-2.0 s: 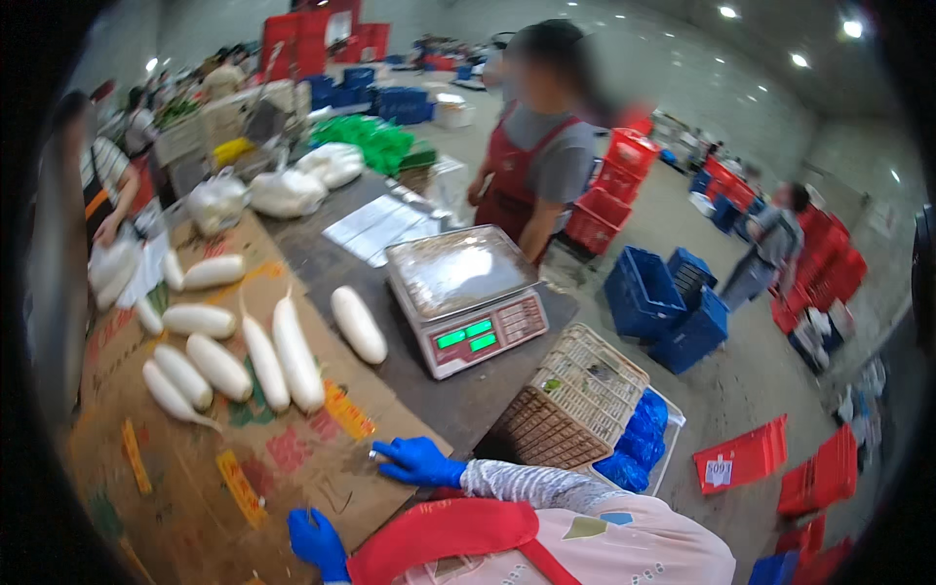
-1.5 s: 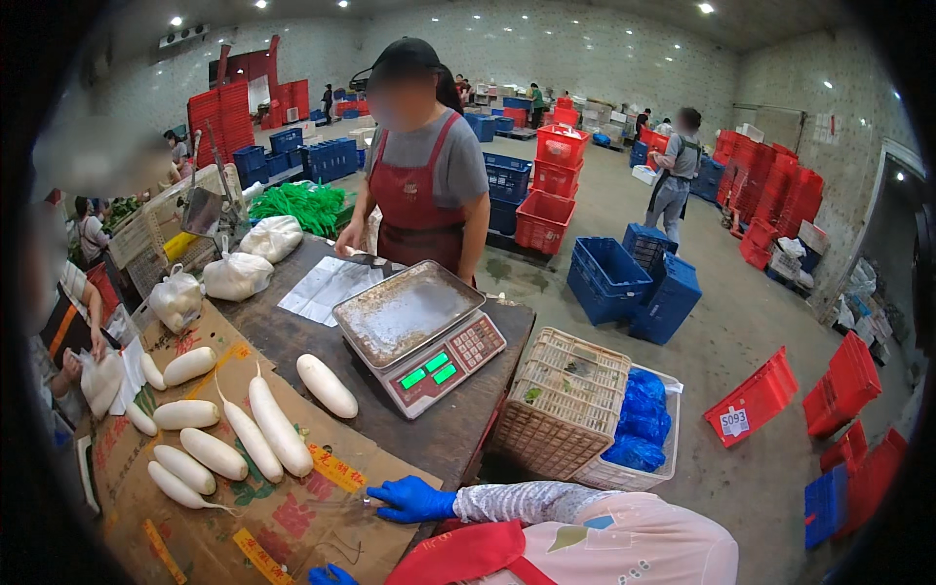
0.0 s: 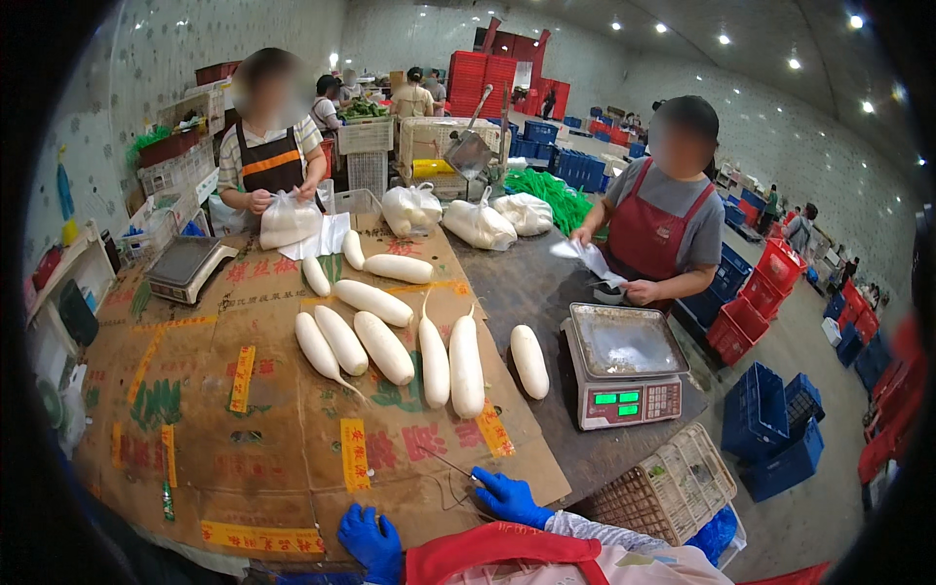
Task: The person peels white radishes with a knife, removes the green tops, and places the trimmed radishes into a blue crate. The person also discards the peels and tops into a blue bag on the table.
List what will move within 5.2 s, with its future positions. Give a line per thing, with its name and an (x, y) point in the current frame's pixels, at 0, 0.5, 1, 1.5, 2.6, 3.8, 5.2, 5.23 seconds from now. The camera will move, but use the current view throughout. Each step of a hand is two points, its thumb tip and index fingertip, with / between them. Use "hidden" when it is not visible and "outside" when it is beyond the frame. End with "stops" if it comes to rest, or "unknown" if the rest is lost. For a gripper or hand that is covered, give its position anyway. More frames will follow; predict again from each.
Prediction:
small knife with wooden handle: (471, 477) (472, 477) (482, 459) (489, 455) (484, 466) (488, 492) (474, 486) (474, 486)
slender white radish with root tail: (434, 361) (434, 361) (434, 361) (434, 361) (434, 361) (434, 361) (466, 306) (462, 304)
right hand: (476, 492)/(474, 470) (477, 492)/(477, 467) (487, 479)/(485, 458) (496, 472)/(495, 453) (494, 482)/(487, 463) (491, 496)/(486, 481) (429, 347)/(421, 326) (418, 350)/(406, 328)

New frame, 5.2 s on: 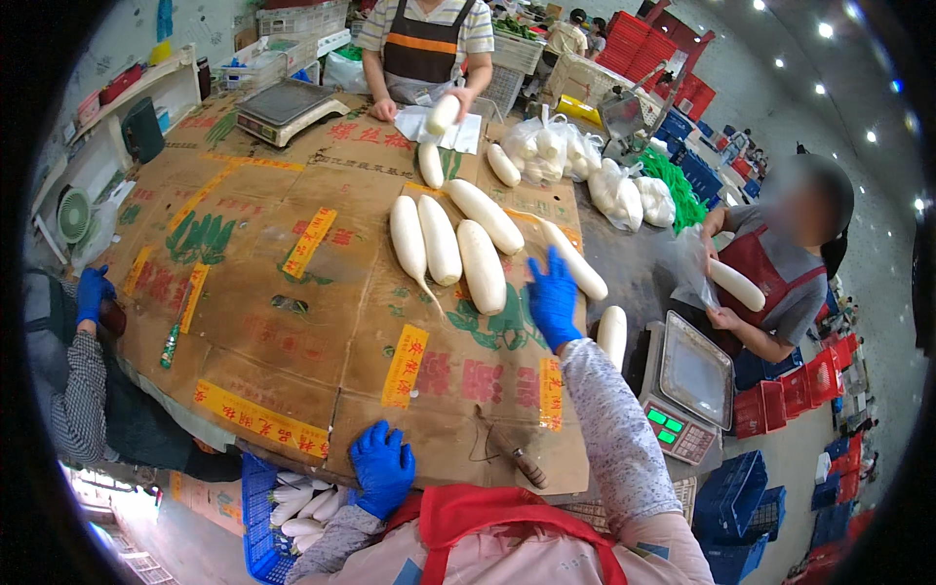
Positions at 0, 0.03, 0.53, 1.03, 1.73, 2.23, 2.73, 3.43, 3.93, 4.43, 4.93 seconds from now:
slender white radish with root tail: (575, 262) (573, 258) (569, 208) stops
thick white radish: (481, 266) (481, 266) (497, 276) (556, 283) (713, 288) (713, 288) (713, 288) (713, 288) (713, 288) hidden hidden
short white radish: (611, 339) (611, 339) (611, 339) (611, 339) (610, 341) (610, 290) (613, 248) stops
tapered white radish with root tail: (408, 238) (408, 238) (408, 238) (408, 238) (408, 238) (408, 238) (408, 238) (408, 238) (407, 237) (402, 235) (448, 266)
right hand: (528, 287)/(529, 263) (515, 285)/(515, 259) (504, 299)/(514, 289) (588, 309)/(571, 294) (594, 371)/(613, 366) (596, 299)/(600, 288) (469, 359)/(477, 326) (433, 318)/(431, 319) (423, 299)/(421, 310) (460, 275)/(454, 282) (535, 271)/(528, 271)

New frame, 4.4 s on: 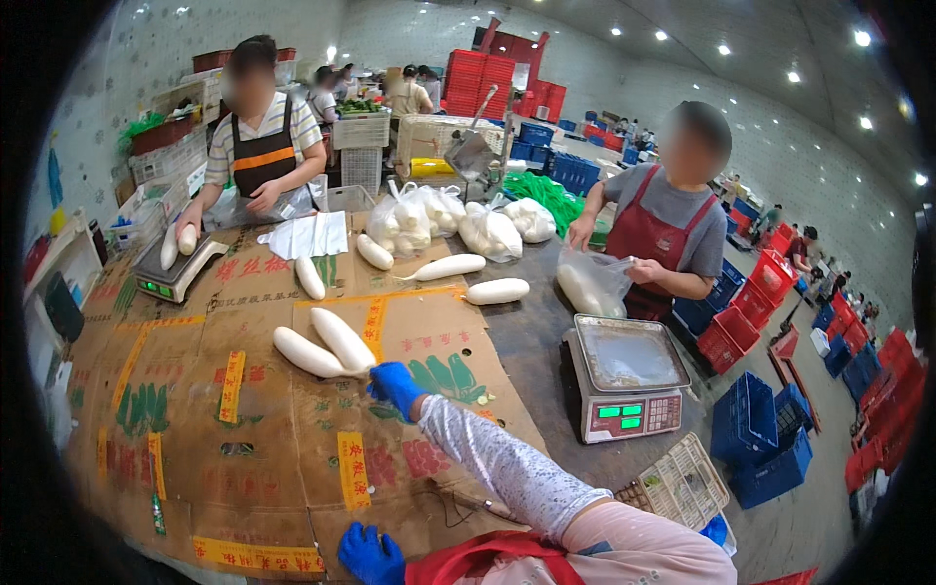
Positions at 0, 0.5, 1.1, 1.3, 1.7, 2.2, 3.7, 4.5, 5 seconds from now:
tapered white radish with root tail: (307, 352) (358, 365) (379, 372) (395, 411) (376, 366) (386, 296) (352, 310) stops
long plump white radish: (342, 339) (342, 339) (342, 339) (342, 339) (342, 339) (342, 339) (342, 339) (321, 384) (339, 381)
right hand: (371, 369)/(369, 378) (437, 338)/(432, 341) (432, 376)/(428, 386) (420, 373)/(414, 385) (390, 279)/(386, 287) (434, 292)/(430, 296) (469, 383)/(466, 389) (350, 414)/(350, 372) (350, 377)/(348, 380)

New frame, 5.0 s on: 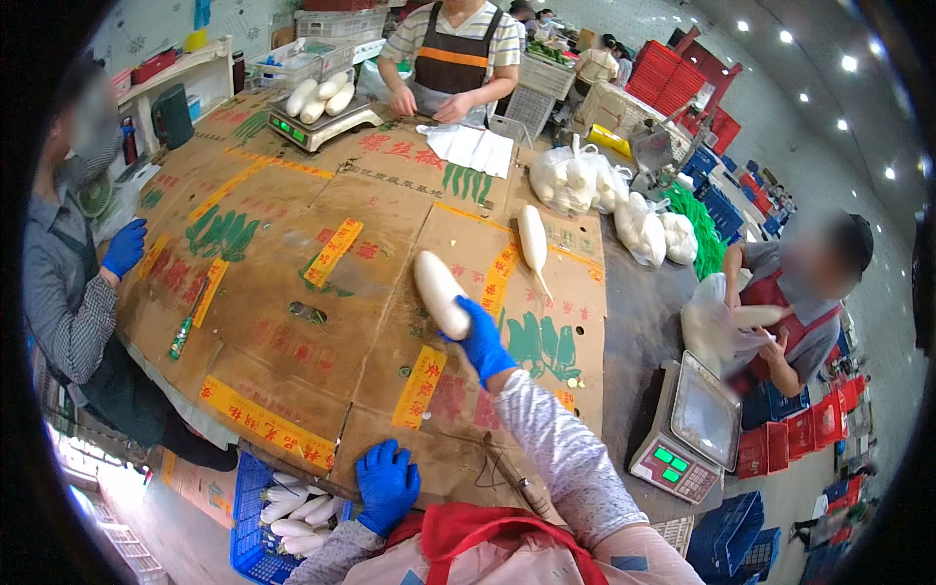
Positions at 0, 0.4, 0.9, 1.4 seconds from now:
long plump white radish: (442, 295) (513, 233) stops
right hand: (460, 299)/(453, 299) (514, 284)/(534, 265) (487, 380)/(493, 342) (509, 495)/(524, 467)

